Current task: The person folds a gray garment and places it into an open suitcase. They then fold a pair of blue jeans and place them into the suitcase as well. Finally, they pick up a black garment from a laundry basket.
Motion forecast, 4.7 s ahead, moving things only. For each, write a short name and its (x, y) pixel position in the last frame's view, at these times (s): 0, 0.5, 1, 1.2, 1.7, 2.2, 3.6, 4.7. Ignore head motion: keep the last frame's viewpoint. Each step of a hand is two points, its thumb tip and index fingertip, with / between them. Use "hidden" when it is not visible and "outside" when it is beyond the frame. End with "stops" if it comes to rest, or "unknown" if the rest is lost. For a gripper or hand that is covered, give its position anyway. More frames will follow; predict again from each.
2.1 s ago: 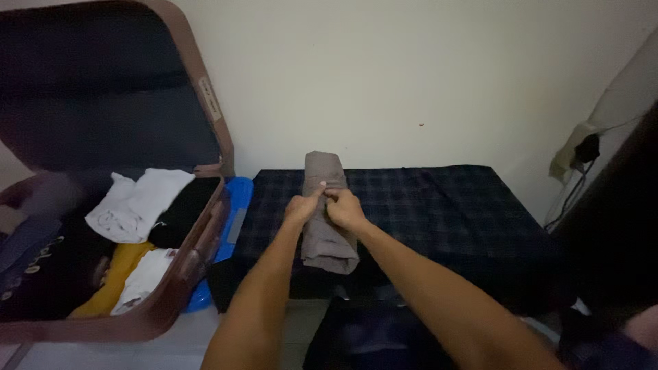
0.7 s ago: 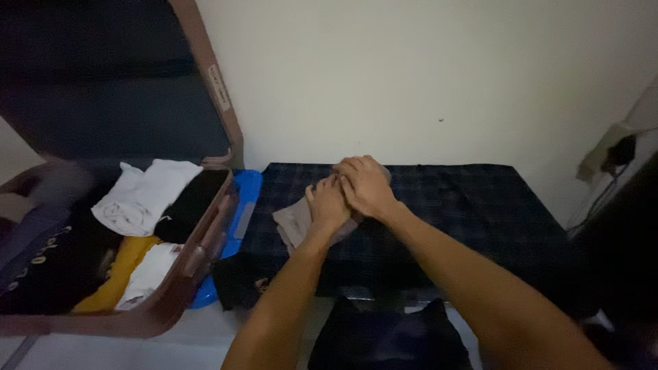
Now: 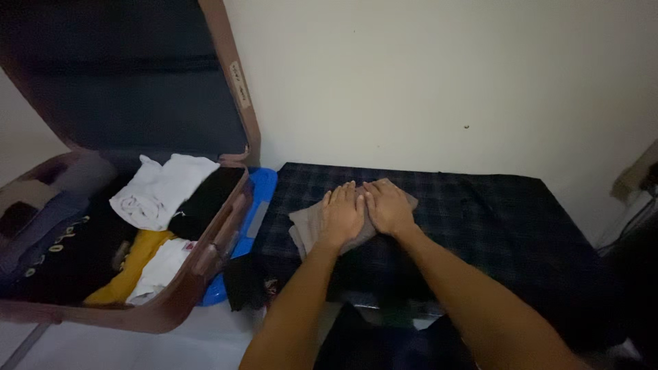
gray folded garment: (350, 218) (350, 218) (349, 220) (350, 218) (348, 217) (344, 216) (310, 191) (268, 190)
left hand: (361, 198)/(352, 183) (359, 197)/(351, 184) (358, 197)/(354, 185) (357, 199)/(354, 185) (356, 198)/(348, 185) (381, 234)/(374, 239) (287, 193)/(295, 198) (254, 192)/(260, 191)
right hand: (367, 193)/(367, 184) (368, 195)/(366, 186) (369, 198)/(369, 188) (371, 201)/(374, 187) (377, 205)/(400, 214) (372, 194)/(390, 205) (340, 180)/(342, 189) (301, 177)/(314, 186)

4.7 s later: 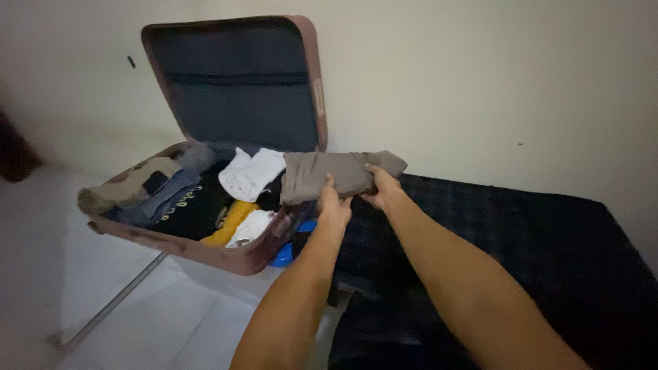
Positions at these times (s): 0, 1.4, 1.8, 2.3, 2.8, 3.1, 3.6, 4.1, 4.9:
gray folded garment: (339, 175) (215, 181) (201, 183) (186, 181) (172, 178) (165, 176) (162, 177) (164, 165) (176, 174)
left hand: (328, 174)/(332, 177) (206, 185)/(213, 198) (194, 188)/(204, 198) (180, 187)/(189, 194) (165, 182)/(175, 196) (159, 182)/(169, 195) (155, 183)/(168, 192) (161, 171)/(177, 182) (172, 183)/(184, 193)
right hand: (368, 165)/(376, 176) (240, 160)/(244, 168) (230, 164)/(239, 171) (211, 165)/(215, 175) (197, 161)/(204, 171) (190, 159)/(195, 170) (187, 163)/(188, 169) (187, 154)/(196, 163) (197, 174)/(208, 173)

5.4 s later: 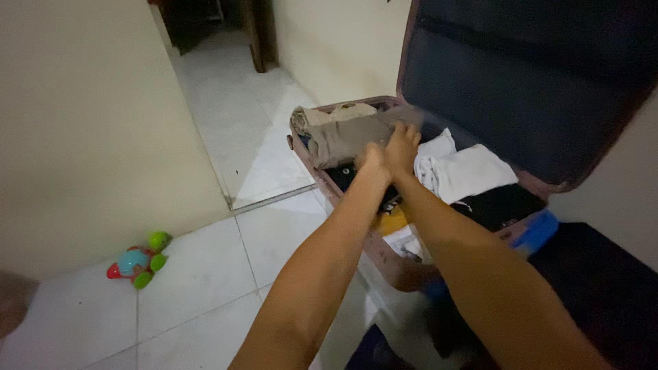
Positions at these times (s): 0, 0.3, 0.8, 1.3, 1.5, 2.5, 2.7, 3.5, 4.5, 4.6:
left hand: (374, 136)/(372, 144) (380, 133)/(369, 132) (367, 153)/(346, 143) (378, 154)/(358, 135) (386, 151)/(374, 132) (445, 189)/(440, 157) (472, 198)/(471, 170) (650, 313)/outside outside outside
right hand: (382, 144)/(398, 124) (370, 142)/(378, 118) (367, 149)/(376, 127) (381, 152)/(387, 133) (388, 156)/(395, 141) (449, 190)/(454, 163) (474, 203)/(480, 177) outside outside outside

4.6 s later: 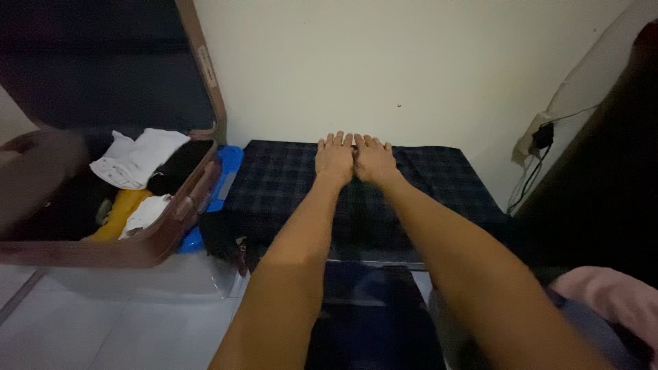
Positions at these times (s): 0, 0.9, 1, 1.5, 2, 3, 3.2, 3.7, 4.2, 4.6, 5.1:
blue jeans: (586, 323) (586, 323) (586, 323) (586, 323) (586, 323) (586, 323) (586, 323) outside outside outside outside
left hand: (351, 156)/(349, 133) (382, 161)/(381, 136) (394, 158)/(391, 137) (454, 173)/(457, 151) (517, 192)/(524, 165) (646, 247)/(657, 223) (651, 256)/outside (608, 330)/(595, 307) (627, 313)/(609, 299) (652, 277)/outside (591, 252)/(593, 252)
right hand: (353, 154)/(358, 136) (385, 160)/(391, 139) (396, 161)/(401, 141) (454, 180)/(467, 155) (523, 191)/(536, 171) (653, 253)/outside outside (656, 289)/outside (654, 299)/outside outside outside

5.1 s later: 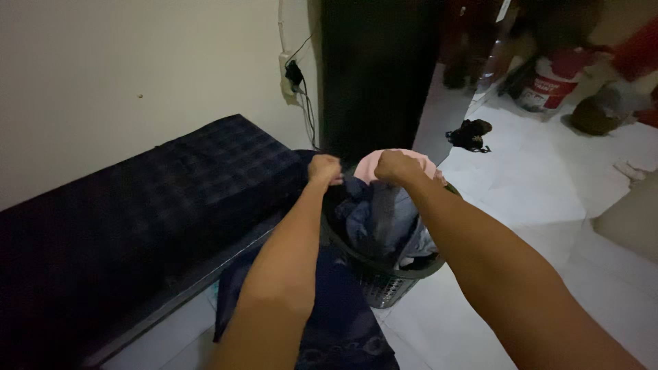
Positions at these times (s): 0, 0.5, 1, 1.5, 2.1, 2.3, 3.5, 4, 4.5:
blue jeans: (378, 216) (369, 219) (372, 220) (397, 233) (397, 233) (397, 233) (393, 193) (388, 189) (359, 138)
black garment: hidden hidden (347, 221) (348, 168) (374, 184) (369, 197) (313, 182) (313, 182) hidden
left hand: (337, 162)/(340, 161) (320, 202)/(314, 193) (323, 176)/(326, 172) (325, 141)/(324, 133) (365, 205)/(357, 198) (358, 225)/(355, 214) (396, 212)/(397, 150) (373, 159)/(370, 140) (314, 105)/(306, 97)
right hand: (383, 174)/(387, 170) (369, 187)/(377, 185) (357, 196)/(370, 195) (359, 183)/(377, 183) (363, 155)/(373, 158) (358, 168)/(375, 170) (401, 160)/(403, 157) (430, 152)/(427, 160) (406, 172)/(400, 175)

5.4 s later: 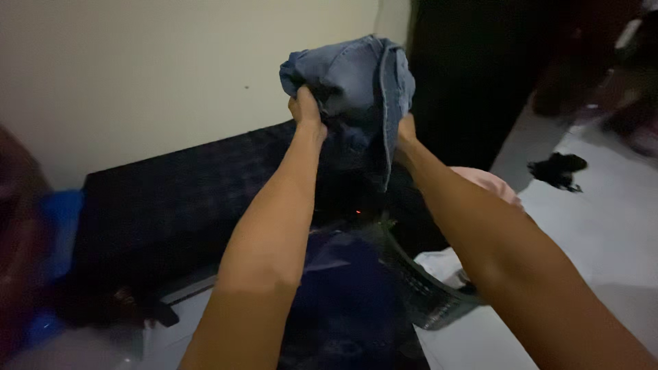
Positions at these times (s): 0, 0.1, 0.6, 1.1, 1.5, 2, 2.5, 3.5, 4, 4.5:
blue jeans: (352, 95) (327, 84) (231, 95) (224, 161) (218, 162) (217, 164) (214, 158) (212, 162) (210, 162) (211, 149)
left hand: (305, 86)/(308, 83) (280, 77)/(287, 78) (194, 106)/(178, 103) (201, 163)/(174, 138) (200, 182)/(172, 156) (201, 290)/(199, 281) (193, 295)/(191, 289) (174, 296)/(171, 297) (227, 153)/(215, 150) (208, 110)/(207, 104)
right hand: (391, 110)/(381, 113) (383, 96)/(364, 104) (271, 108)/(274, 105) (261, 146)/(266, 132) (258, 160)/(266, 141) (259, 152)/(261, 137) (200, 139)/(206, 133) (207, 147)/(211, 141) (237, 135)/(232, 128) (250, 139)/(245, 115)

